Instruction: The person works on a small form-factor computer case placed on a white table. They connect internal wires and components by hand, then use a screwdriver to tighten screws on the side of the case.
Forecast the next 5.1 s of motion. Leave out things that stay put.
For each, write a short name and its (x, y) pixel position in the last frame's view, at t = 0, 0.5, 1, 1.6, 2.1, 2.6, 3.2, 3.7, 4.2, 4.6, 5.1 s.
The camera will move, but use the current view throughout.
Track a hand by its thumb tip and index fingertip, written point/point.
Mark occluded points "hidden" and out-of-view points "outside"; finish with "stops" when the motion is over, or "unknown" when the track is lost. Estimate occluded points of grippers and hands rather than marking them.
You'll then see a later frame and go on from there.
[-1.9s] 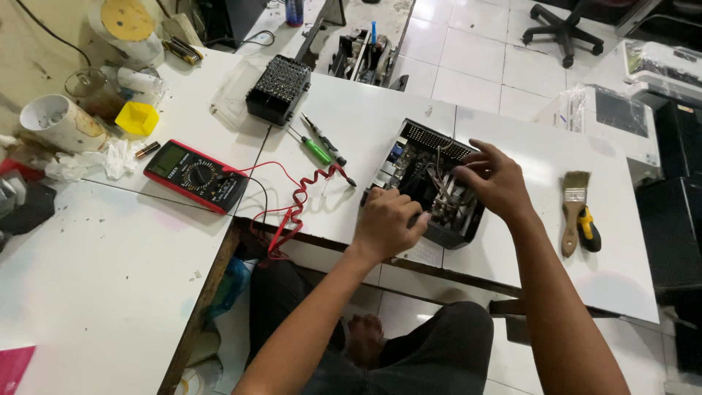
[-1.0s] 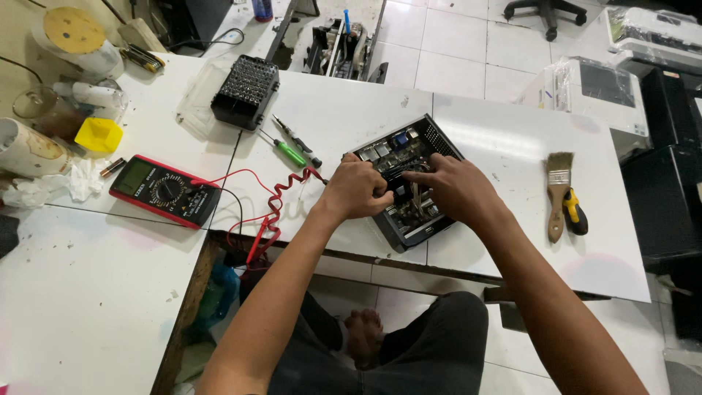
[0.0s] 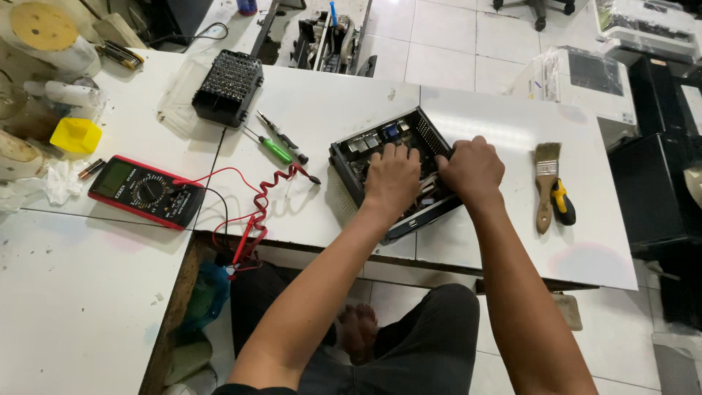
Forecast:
left hand: (416, 178)/(410, 157) (408, 169)/(407, 154) (395, 189)/(408, 170) (394, 190)/(407, 171) (395, 181)/(404, 132) (382, 192)/(394, 121) (379, 193)/(393, 123) (378, 192)/(393, 123) (377, 192)/(391, 125) (374, 164)/(376, 120) (373, 144)/(373, 125)
right hand: (441, 158)/(456, 153) (445, 157)/(448, 159) (424, 172)/(447, 157) (421, 144)/(417, 133) (420, 144)/(417, 133) (424, 145)/(421, 133) (423, 145)/(419, 133) (412, 146)/(408, 131) (407, 146)/(405, 127) (406, 147)/(405, 128) (400, 148)/(405, 128)

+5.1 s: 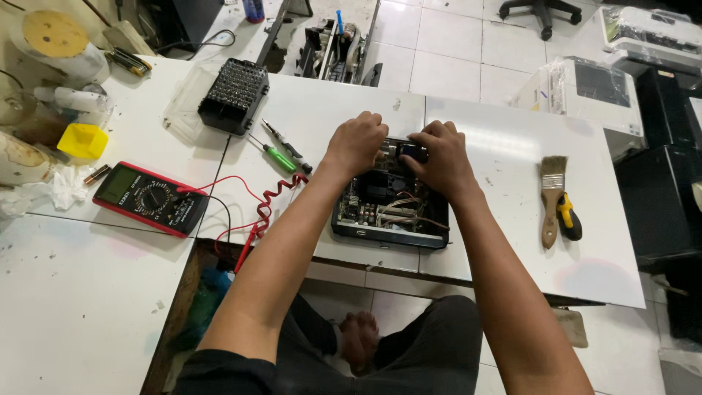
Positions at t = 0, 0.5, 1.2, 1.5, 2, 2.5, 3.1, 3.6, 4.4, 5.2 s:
left hand: (377, 154)/(378, 136) (366, 153)/(373, 138) (364, 147)/(379, 140) (365, 143)/(381, 139) (368, 151)/(381, 134) (366, 151)/(382, 136) (368, 154)/(382, 135) stops

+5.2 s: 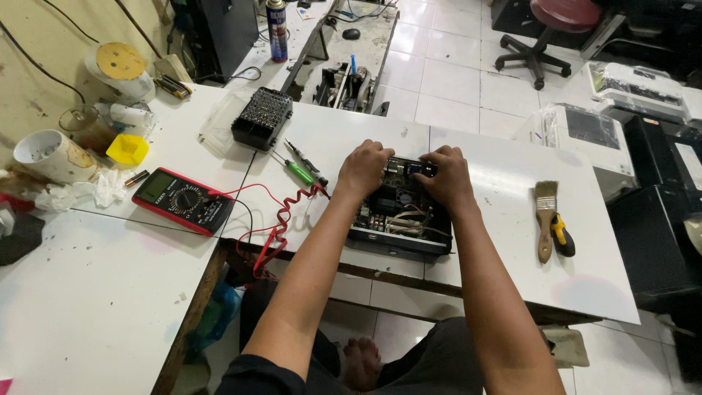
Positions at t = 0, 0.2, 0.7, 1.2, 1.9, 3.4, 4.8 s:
left hand: (378, 173)/(390, 153) (379, 173)/(390, 153) (379, 173)/(391, 154) (379, 173)/(390, 153) (380, 173)/(390, 153) (427, 225)/(417, 202) (403, 210)/(405, 210)
right hand: (417, 177)/(421, 160) (416, 176)/(420, 160) (416, 175)/(421, 159) (417, 176)/(421, 160) (417, 177)/(422, 162) (417, 172)/(423, 162) (403, 152)/(401, 156)

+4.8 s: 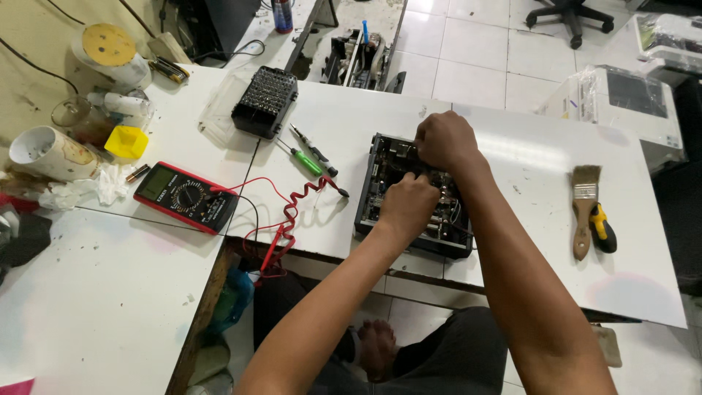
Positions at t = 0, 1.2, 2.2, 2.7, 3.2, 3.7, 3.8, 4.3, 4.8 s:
left hand: (421, 204)/(424, 204) (446, 217)/(440, 223) (464, 199)/(454, 198) (431, 221)/(454, 196) (411, 207)/(426, 197) (420, 212)/(429, 194) (422, 220)/(431, 202) stops
right hand: (423, 140)/(420, 144) (493, 205)/(493, 200) (465, 220)/(473, 227) (476, 193)/(495, 166) (445, 155)/(434, 144) (443, 160)/(438, 152) (436, 151)/(436, 153) (432, 152)/(431, 154) (432, 154)/(431, 153)

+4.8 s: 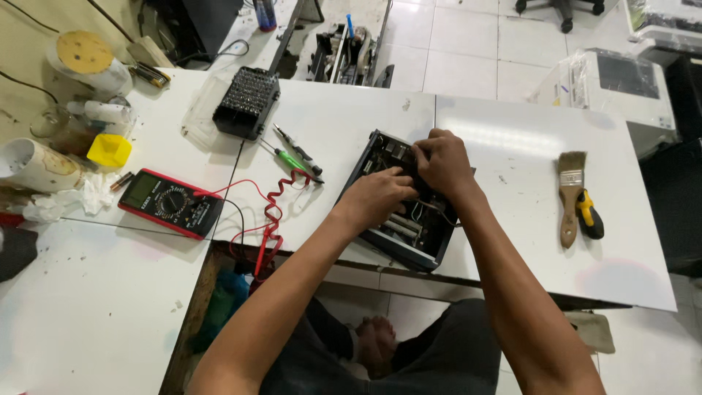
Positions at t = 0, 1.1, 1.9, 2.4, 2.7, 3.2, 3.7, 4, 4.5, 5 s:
open black mini computer case: (404, 200) (402, 175) (411, 168) (411, 163) (412, 163) (412, 163) (412, 160) (412, 161) (409, 156) (410, 154)
left hand: (404, 210)/(411, 198) (454, 218)/(421, 151) (411, 217)/(419, 148) (416, 221)/(416, 158) (419, 218)/(416, 159) (417, 219)/(415, 162) (415, 183)/(409, 159) (413, 168)/(406, 161) (407, 164)/(404, 161) (401, 158)/(398, 165)
right hand: (412, 147)/(411, 146) (454, 189)/(455, 195) (408, 213)/(415, 145) (407, 218)/(410, 153) (412, 218)/(412, 157) (409, 219)/(414, 159) (413, 212)/(410, 154) (413, 205)/(410, 153) (396, 203)/(407, 145) (410, 163)/(411, 142)

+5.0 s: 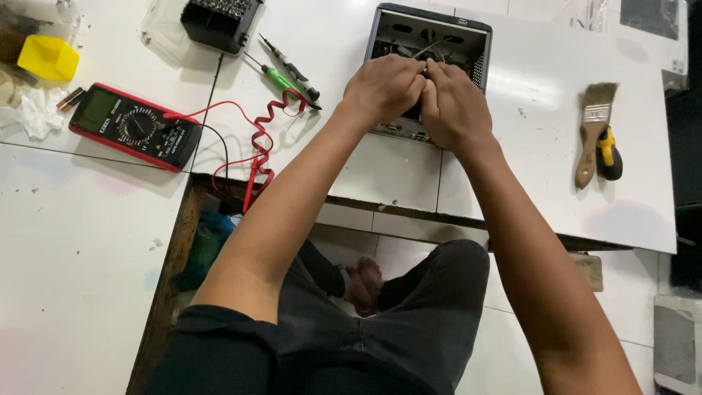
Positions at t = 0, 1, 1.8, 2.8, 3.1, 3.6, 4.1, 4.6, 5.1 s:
open black mini computer case: (427, 74) (421, 76) (420, 79) (428, 86) (427, 88) (427, 90) (430, 90) (429, 91) (423, 79)
left hand: (416, 78)/(410, 89) (447, 88)/(429, 63) (446, 87)/(431, 63) (440, 71)/(421, 75) (439, 72)/(421, 77) (442, 72)/(428, 65) (440, 72)/(427, 63) (437, 86)/(429, 64) (407, 147)/(431, 45)
right hand: (428, 83)/(429, 58) (416, 93)/(408, 68) (417, 96)/(415, 91) (419, 137)/(411, 89) (414, 143)/(416, 87) (415, 139)/(416, 107) (415, 138)/(425, 105) (416, 136)/(414, 71) (422, 148)/(423, 57)

